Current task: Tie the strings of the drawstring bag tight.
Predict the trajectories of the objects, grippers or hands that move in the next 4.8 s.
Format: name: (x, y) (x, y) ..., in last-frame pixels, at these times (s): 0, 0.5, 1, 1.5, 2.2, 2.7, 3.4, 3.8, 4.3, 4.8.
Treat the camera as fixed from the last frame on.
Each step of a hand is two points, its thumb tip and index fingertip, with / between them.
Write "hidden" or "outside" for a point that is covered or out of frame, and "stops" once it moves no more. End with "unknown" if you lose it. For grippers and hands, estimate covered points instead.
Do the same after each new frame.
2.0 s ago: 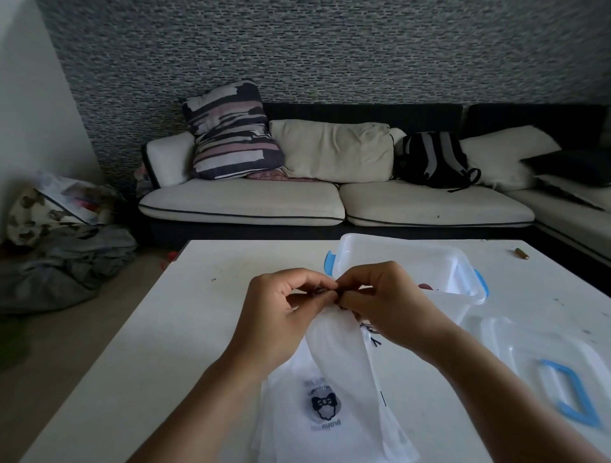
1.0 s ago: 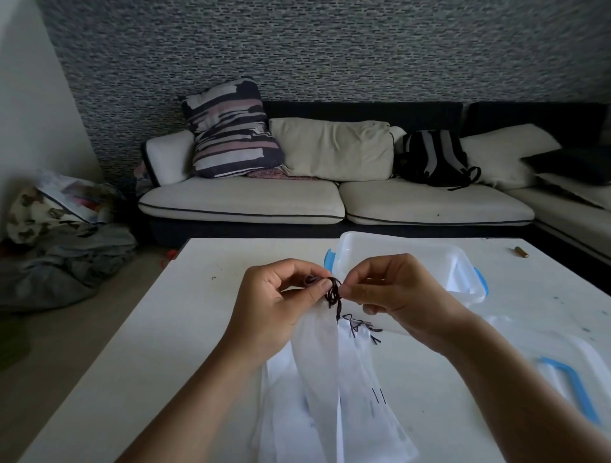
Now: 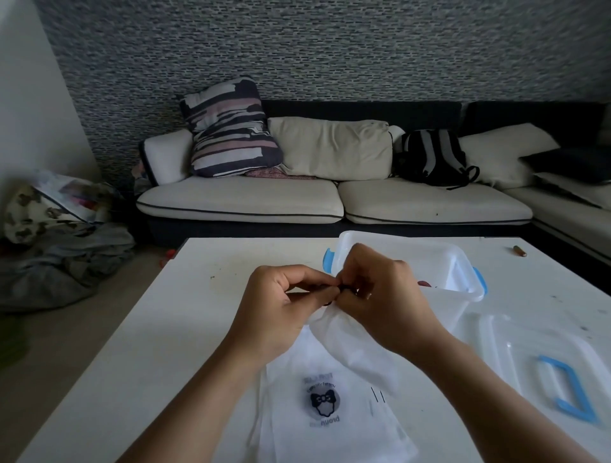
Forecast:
white drawstring bag with bear print: (351, 346) (336, 364) (355, 332) (346, 358) (340, 360) (332, 339) (336, 338) (341, 355) (343, 357) (346, 355)
left hand: (332, 291)/(338, 283) (322, 286)/(327, 278) (319, 282)/(324, 277) (326, 288)/(343, 284) (320, 277)/(334, 270) (314, 274)/(326, 265) (315, 273)/(326, 263) (323, 278)/(334, 267) (331, 282)/(342, 272) (332, 285)/(344, 275)
right hand: (340, 292)/(347, 285) (346, 276)/(337, 268) (350, 275)/(340, 260) (350, 281)/(337, 268) (341, 276)/(330, 281) (345, 279)/(337, 268) (347, 274)/(332, 270) (349, 267)/(336, 253) (345, 272)/(346, 277) (335, 306)/(331, 290)

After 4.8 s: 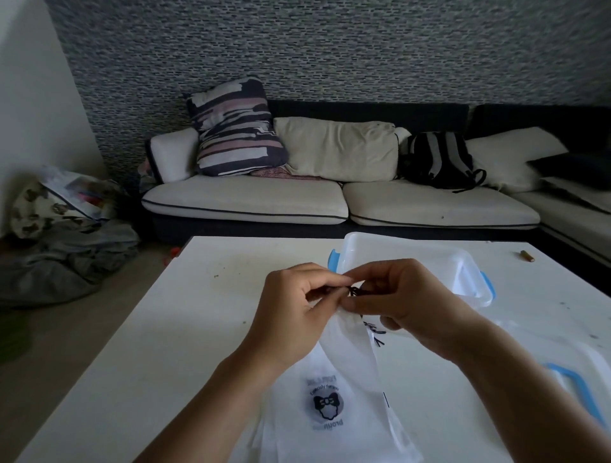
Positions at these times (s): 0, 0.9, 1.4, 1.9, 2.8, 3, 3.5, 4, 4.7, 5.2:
white drawstring bag with bear print: (353, 358) (371, 345) (352, 369) (357, 368) (374, 371) (373, 379) (365, 337) (363, 363) (370, 354) (369, 350)
left hand: (340, 287)/(352, 277) (334, 285)/(336, 281) (326, 282)/(336, 275) (344, 288)/(349, 280) (327, 282)/(327, 267) (327, 276)/(339, 279) (310, 288)/(315, 276) (338, 284)/(324, 278) (340, 290)/(344, 274) (329, 288)/(338, 282)
right hand: (343, 308)/(339, 291) (347, 275)/(342, 286) (347, 284)/(342, 298) (338, 284)/(336, 295) (341, 277)/(332, 291) (334, 284)/(325, 301) (349, 273)/(341, 288) (342, 286)/(334, 297) (340, 284)/(333, 300) (344, 280)/(340, 293)

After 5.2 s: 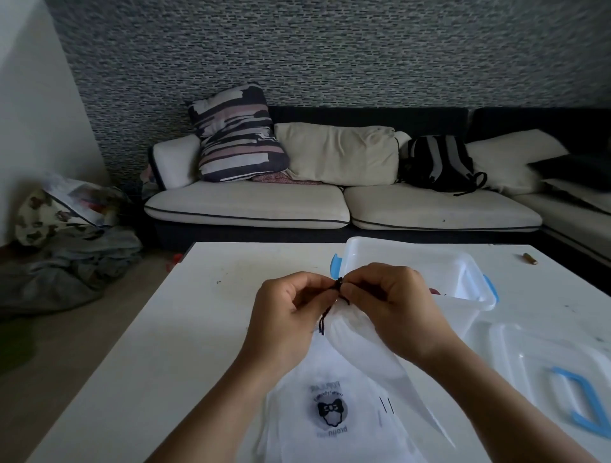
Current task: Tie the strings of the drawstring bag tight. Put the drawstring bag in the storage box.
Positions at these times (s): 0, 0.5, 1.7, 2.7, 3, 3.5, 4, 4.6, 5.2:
white drawstring bag with bear print: (372, 355) (376, 369) (368, 371) (378, 354) (365, 358) (399, 337) (443, 227) (405, 304) (410, 295)
left hand: (332, 293)/(340, 287) (333, 293)/(343, 284) (334, 297)/(319, 284) (302, 275)/(309, 282) (302, 278)/(306, 285) (321, 270)/(337, 265) (362, 299)/(357, 266) (328, 364)/(320, 322) (281, 369)/(258, 332)
right hand: (347, 285)/(342, 299) (347, 288)/(342, 298) (345, 287)/(333, 305) (360, 278)/(340, 278) (372, 287)/(357, 285) (343, 323)/(370, 245) (456, 258)/(431, 244) (373, 295)/(384, 302) (342, 328)/(345, 333)

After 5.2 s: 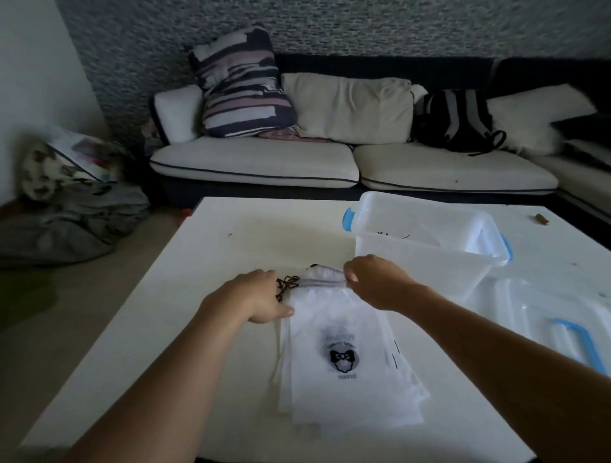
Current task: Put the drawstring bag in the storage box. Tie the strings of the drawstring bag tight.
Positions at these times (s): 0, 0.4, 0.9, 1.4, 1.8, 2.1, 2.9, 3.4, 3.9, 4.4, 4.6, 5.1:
white drawstring bag with brown bear print: (344, 348) (334, 358) (355, 336) (321, 320) (351, 265) (347, 252) (381, 333) (381, 329) (387, 336) (336, 336) (379, 322) (368, 333)
left hand: (294, 309)/(271, 277) (305, 291)/(278, 265) (303, 202)/(330, 222) (250, 213)/(269, 214) (179, 230)/(178, 216) (197, 214)/(183, 212) (367, 229)/(378, 251) (385, 233)/(388, 265) (349, 228)/(372, 243) (337, 220)/(339, 241) (334, 211)/(355, 214) (352, 206)/(373, 217)
right hand: (353, 275)/(355, 280) (347, 283)/(349, 289) (381, 253)/(383, 259) (404, 261)/(401, 266) (479, 199)/(486, 211) (460, 215)/(471, 217) (373, 224)/(363, 212) (370, 223)/(360, 209) (385, 215)/(378, 204) (352, 269)/(373, 282) (361, 228)/(358, 272) (389, 211)/(388, 219)

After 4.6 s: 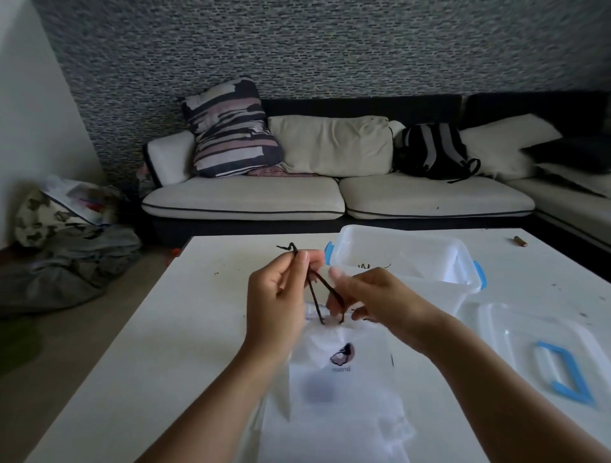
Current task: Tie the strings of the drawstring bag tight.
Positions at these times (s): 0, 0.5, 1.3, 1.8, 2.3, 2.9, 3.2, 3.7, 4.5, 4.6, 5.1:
white drawstring bag with brown bear print: (342, 363) (330, 374) (329, 376) (338, 358) (332, 400) (349, 404) (324, 409) (332, 408) (371, 383) (367, 377) (367, 388)
left hand: (301, 254)/(321, 255) (315, 250)/(336, 258) (322, 325)/(302, 322) (310, 286)/(315, 313) (325, 276)/(337, 297) (335, 290)/(352, 295) (328, 287)/(339, 293) (340, 299)/(353, 313) (317, 278)/(330, 284) (311, 274)/(326, 277) (328, 282)/(344, 301)
right hand: (326, 269)/(328, 311) (355, 250)/(352, 258) (346, 320)/(350, 320) (357, 288)/(353, 300) (329, 282)/(324, 270) (345, 270)/(342, 284) (352, 273)/(342, 283) (344, 277)/(350, 288) (365, 265)/(363, 274) (363, 272)/(369, 286) (336, 283)/(333, 287)

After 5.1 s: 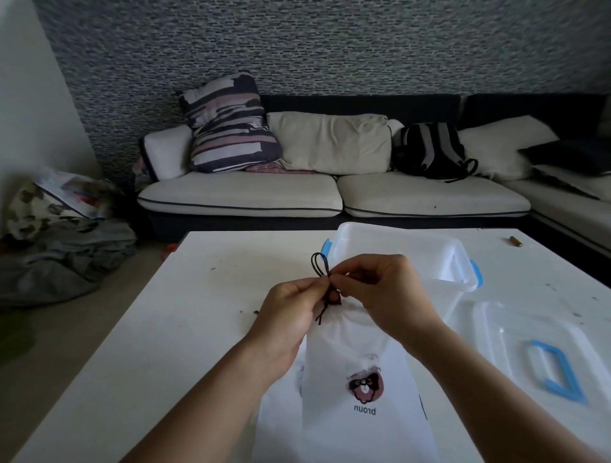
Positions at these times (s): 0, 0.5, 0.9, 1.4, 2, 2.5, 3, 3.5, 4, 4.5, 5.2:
white drawstring bag with brown bear print: (364, 384) (368, 387) (355, 377) (337, 379) (337, 363) (332, 352) (327, 373) (350, 386) (318, 400) (316, 392) (318, 401)
left hand: (326, 278)/(342, 297) (329, 279)/(338, 295) (326, 269)/(342, 274) (326, 275)/(341, 292) (318, 276)/(331, 284) (327, 276)/(331, 275) (332, 281)/(339, 280) (333, 280)/(338, 275) (328, 279)/(337, 271) (325, 286)/(344, 275) (331, 285)/(342, 276)
right hand: (335, 279)/(331, 282) (339, 284)/(320, 283) (332, 285)/(326, 281) (328, 290)/(337, 252) (339, 282)/(346, 264) (334, 298)/(340, 296) (345, 308)/(348, 311) (337, 297)/(332, 290) (334, 291)/(349, 287) (337, 300)/(342, 283) (333, 302)/(323, 284)

